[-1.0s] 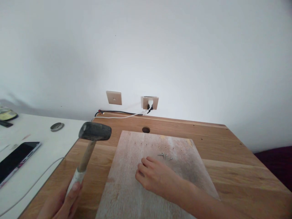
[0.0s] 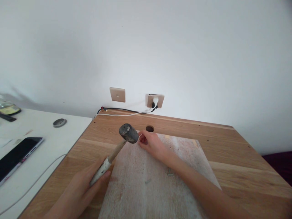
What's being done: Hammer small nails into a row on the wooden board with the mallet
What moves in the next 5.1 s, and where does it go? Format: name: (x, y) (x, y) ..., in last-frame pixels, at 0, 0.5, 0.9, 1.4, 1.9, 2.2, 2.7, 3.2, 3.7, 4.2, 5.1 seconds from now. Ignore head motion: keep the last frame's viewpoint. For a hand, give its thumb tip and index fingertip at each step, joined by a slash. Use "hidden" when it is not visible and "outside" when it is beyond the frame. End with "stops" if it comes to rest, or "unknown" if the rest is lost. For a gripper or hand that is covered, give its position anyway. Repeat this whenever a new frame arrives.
black rubber mallet with white-wrapped handle: (114, 153) (117, 152) (119, 151) (117, 153) (114, 155) (115, 155) (119, 153) (124, 151) (128, 151) (124, 148) (123, 152)
small metal nail: (148, 181) (148, 181) hidden hidden hidden (145, 142) (144, 142) (147, 142) hidden hidden hidden
right hand: (139, 143)/(136, 139) (151, 169)/(147, 166) (153, 157)/(148, 161) (163, 162)/(159, 169) (158, 168)/(152, 169) (151, 147)/(147, 148) (146, 144)/(144, 145) (146, 144)/(143, 136) (152, 144)/(149, 131) (165, 154)/(158, 153) (153, 144)/(147, 143)

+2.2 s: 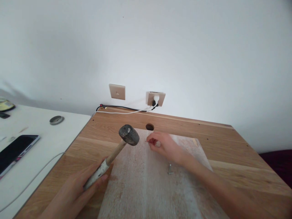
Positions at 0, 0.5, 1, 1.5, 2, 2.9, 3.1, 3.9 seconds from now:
black rubber mallet with white-wrapped handle: (115, 154) (119, 151) (125, 149) (129, 149) (126, 146) (123, 151) (124, 151) (135, 150)
left hand: (106, 175)/(111, 164) (112, 171)/(117, 156) (116, 168)/(120, 153) (119, 166)/(123, 154) (119, 165)/(121, 152) (116, 170)/(119, 158) (116, 170)/(119, 157) (127, 165)/(130, 152)
right hand: (151, 145)/(147, 147) (147, 142)/(144, 143) (146, 142)/(143, 134) (152, 143)/(149, 129) (166, 152)/(159, 152) (153, 142)/(147, 142) (154, 143)/(148, 143) (172, 153)/(171, 155)

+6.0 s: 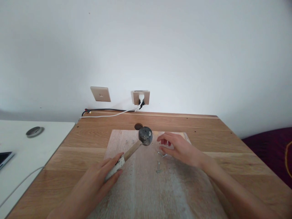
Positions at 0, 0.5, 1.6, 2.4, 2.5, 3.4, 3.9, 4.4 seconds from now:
black rubber mallet with white-wrapped handle: (130, 153) (122, 151) (133, 148) (144, 150) (147, 150) (139, 150) (140, 150) (146, 149)
small metal nail: (159, 154) (152, 141) (153, 142) hidden hidden hidden hidden hidden
small metal nail: (158, 164) (158, 164) (158, 164) (158, 164) (158, 164) (169, 141) (166, 141) (166, 142)
left hand: (118, 170)/(123, 154) (114, 169)/(117, 154) (125, 165)/(127, 151) (135, 166)/(138, 151) (137, 165)/(141, 151) (132, 165)/(134, 151) (133, 165)/(135, 151) (139, 166)/(141, 151)
right hand: (160, 147)/(157, 143) (156, 143)/(152, 145) (167, 146)/(164, 148) (164, 146)/(161, 136) (169, 146)/(166, 139) (174, 143)/(169, 143) (169, 142)/(163, 140) (166, 143)/(163, 137)

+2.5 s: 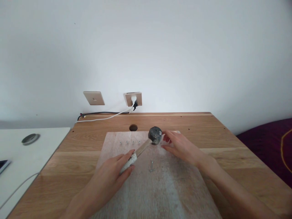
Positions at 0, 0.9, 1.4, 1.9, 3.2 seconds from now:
black rubber mallet with white-wrapped handle: (140, 150) (133, 151) (134, 151) (139, 150) (146, 146)
small metal nail: (151, 164) (162, 141) (160, 141) (160, 142) hidden
small metal nail: (151, 171) (151, 171) (151, 171) (151, 171) (168, 142)
left hand: (130, 166)/(134, 152) (125, 166)/(128, 153) (126, 166)/(129, 153) (131, 167)/(135, 152) (140, 162)/(143, 148)
right hand: (163, 145)/(160, 138) (167, 142)/(163, 142) (163, 142)/(157, 140) (160, 142)/(157, 137) (171, 142)/(169, 142)

